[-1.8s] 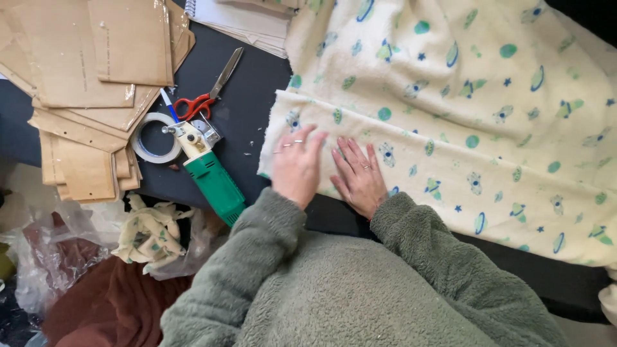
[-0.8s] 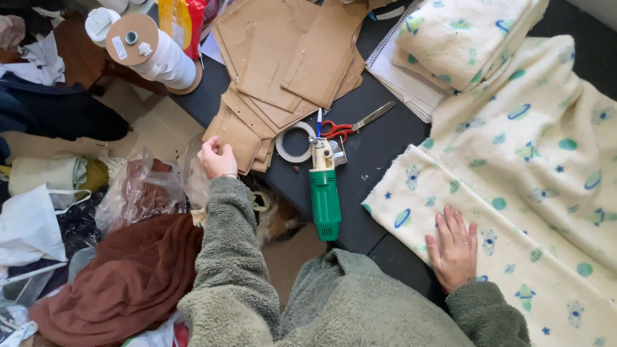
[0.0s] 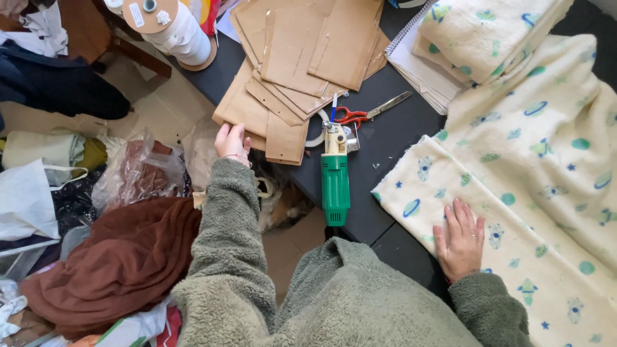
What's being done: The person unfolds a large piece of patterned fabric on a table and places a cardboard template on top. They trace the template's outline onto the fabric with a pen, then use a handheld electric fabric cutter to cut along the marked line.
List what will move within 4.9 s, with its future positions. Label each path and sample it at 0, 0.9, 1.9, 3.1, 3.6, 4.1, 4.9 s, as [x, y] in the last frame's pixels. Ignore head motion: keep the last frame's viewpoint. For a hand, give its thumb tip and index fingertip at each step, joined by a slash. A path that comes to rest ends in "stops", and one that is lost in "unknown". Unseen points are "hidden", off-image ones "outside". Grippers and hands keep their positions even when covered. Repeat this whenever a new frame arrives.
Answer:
long brown cardboard template: [246, 108] [495, 176] outside [466, 249] [470, 259] [459, 252] [459, 258]
left hand: [241, 122]/[233, 118] [411, 198]/[395, 167] [591, 255]/outside [401, 210]/[397, 207] [400, 196]/[403, 180] [493, 294]/[531, 272] [488, 296]/[529, 273]
right hand: [437, 226]/[448, 206] [499, 237]/[526, 218] outside [569, 320]/[576, 298] [570, 324]/[578, 304] [571, 331]/[576, 321] outside

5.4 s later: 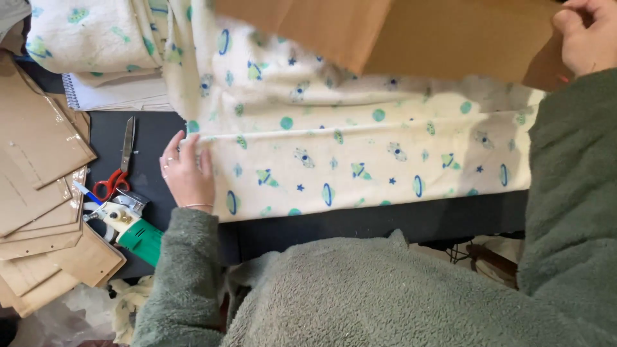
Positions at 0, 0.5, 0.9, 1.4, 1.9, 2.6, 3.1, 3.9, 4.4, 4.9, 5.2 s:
cream space-print fleece fabric: [371, 111] [369, 102] [354, 92] [368, 132] [357, 131] [371, 144] [369, 144] [374, 145] [372, 134] [376, 135] [378, 139]
long brown cardboard template: [386, 34] [325, 42] stops
left hand: [210, 151]/[202, 139] [172, 152]/[162, 145] [137, 207]/[134, 209] [199, 271]/[202, 268] [209, 252]/[197, 256] [175, 249]/[171, 256] [163, 264]/[159, 271] [182, 280]/[176, 284] [212, 272]/[203, 268] [209, 280]/[207, 280] [199, 286]/[195, 284]
right hand: [567, 24]/[568, 17] [542, 110]/[540, 88] unknown

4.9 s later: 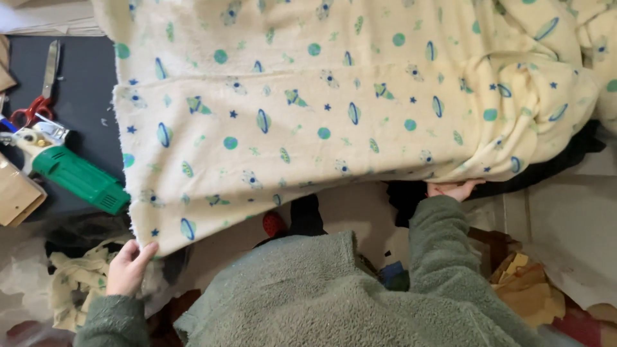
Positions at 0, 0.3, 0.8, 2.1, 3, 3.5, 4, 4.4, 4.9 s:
cream space-print fleece fabric: [333, 87] [333, 90] [307, 83] [276, 98] [234, 105] [239, 103] [247, 102] [247, 102] [250, 92]
left hand: [153, 246]/[153, 246] [139, 252]/[135, 250] [111, 272]/[112, 263] [251, 172]/[227, 138] [107, 210]/[89, 217] [102, 208]/[88, 217] [93, 208]/[75, 209] [151, 211]/[156, 211] [116, 209]/[120, 203]
right hand: [487, 185]/[469, 164] [504, 193]/[496, 185] [543, 180]/[539, 174] [307, 143]/[316, 114] [261, 166]/[259, 140] [261, 164]/[258, 140] [260, 162]/[258, 136] [227, 191]/[214, 154] [130, 139]/[127, 128]

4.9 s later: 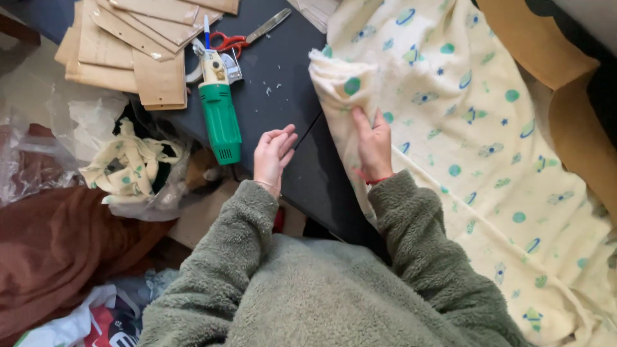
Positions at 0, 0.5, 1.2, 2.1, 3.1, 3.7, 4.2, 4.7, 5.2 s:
cream space-print fleece fabric: [453, 159] [459, 155] [457, 159] [494, 185] stops
long brown cardboard template: [571, 82] [571, 82] [571, 82] [571, 82] outside outside [563, 233] [423, 210] [418, 211]
left hand: [281, 135]/[285, 133] [330, 85]/[325, 78] [333, 81]/[329, 75] [346, 159]/[348, 133] [419, 175]/[427, 171] [396, 209]/[402, 202] [414, 199]/[434, 199] [334, 167]/[328, 160] [317, 151]/[306, 135]
right hand: [356, 112]/[355, 100] [363, 109]/[356, 99] [342, 120]/[343, 106] [383, 202]/[376, 191] outside outside outside/[606, 289] [456, 269]/[461, 262] [444, 269]/[444, 266]

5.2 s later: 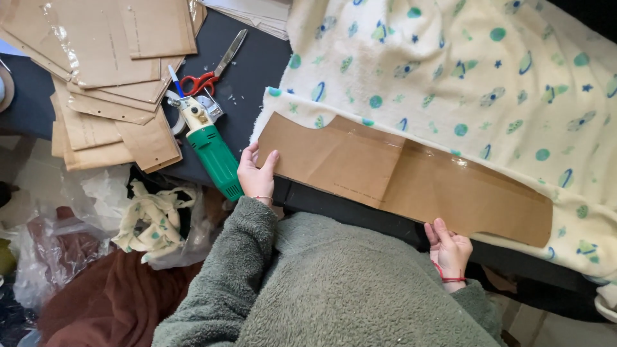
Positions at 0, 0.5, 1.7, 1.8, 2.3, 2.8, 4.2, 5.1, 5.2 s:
blue and white pen: [176, 83] [176, 83] [176, 83] [176, 83] [176, 83] [176, 83] [176, 83] [273, 124] [280, 121]
left hand: [275, 152]/[261, 141] [389, 191]/[405, 172] [410, 208]/[429, 174] [407, 202]/[422, 167] [346, 173]/[335, 137] [349, 171]/[331, 132] [349, 163]/[332, 138] [346, 166]/[329, 132] [347, 165]/[329, 131]
right hand: [440, 222]/[441, 219] [437, 227]/[435, 226] [465, 191]/[488, 170] [486, 195]/[511, 177] [523, 203]/[546, 188] [317, 108]/[320, 85] [194, 73]/[205, 70] [284, 124]/[279, 120] [285, 125]/[284, 121]

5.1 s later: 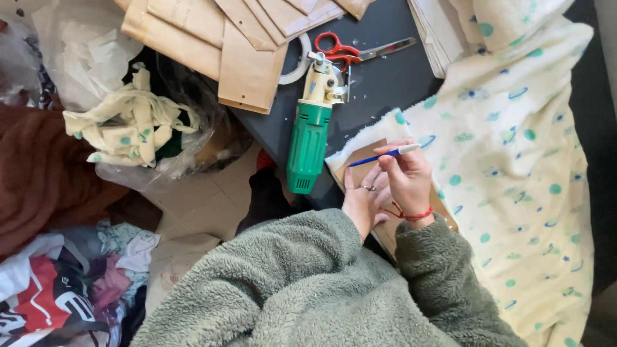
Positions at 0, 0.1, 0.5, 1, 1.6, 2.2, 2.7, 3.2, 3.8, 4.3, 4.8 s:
blue and white pen: [384, 155] [392, 157] [391, 156] [392, 142] [428, 135] [427, 191] [466, 204] [499, 343] outside outside outside
left hand: [387, 217]/[397, 179] [387, 215]/[395, 176] [385, 211]/[384, 171] [388, 213]/[386, 174] [387, 214]/[397, 175] [389, 220]/[401, 177] [390, 222]/[406, 186] [423, 282]/[454, 259] [426, 287]/[455, 274] [438, 327]/[455, 337] [435, 321]/[452, 330]
right hand: [385, 156]/[383, 149] [384, 158]/[386, 153] [383, 158]/[377, 156] [384, 144]/[380, 144] [416, 133]/[411, 133] [421, 187]/[418, 178] [462, 198]/[454, 193] [502, 336]/[499, 331] outside outside outside

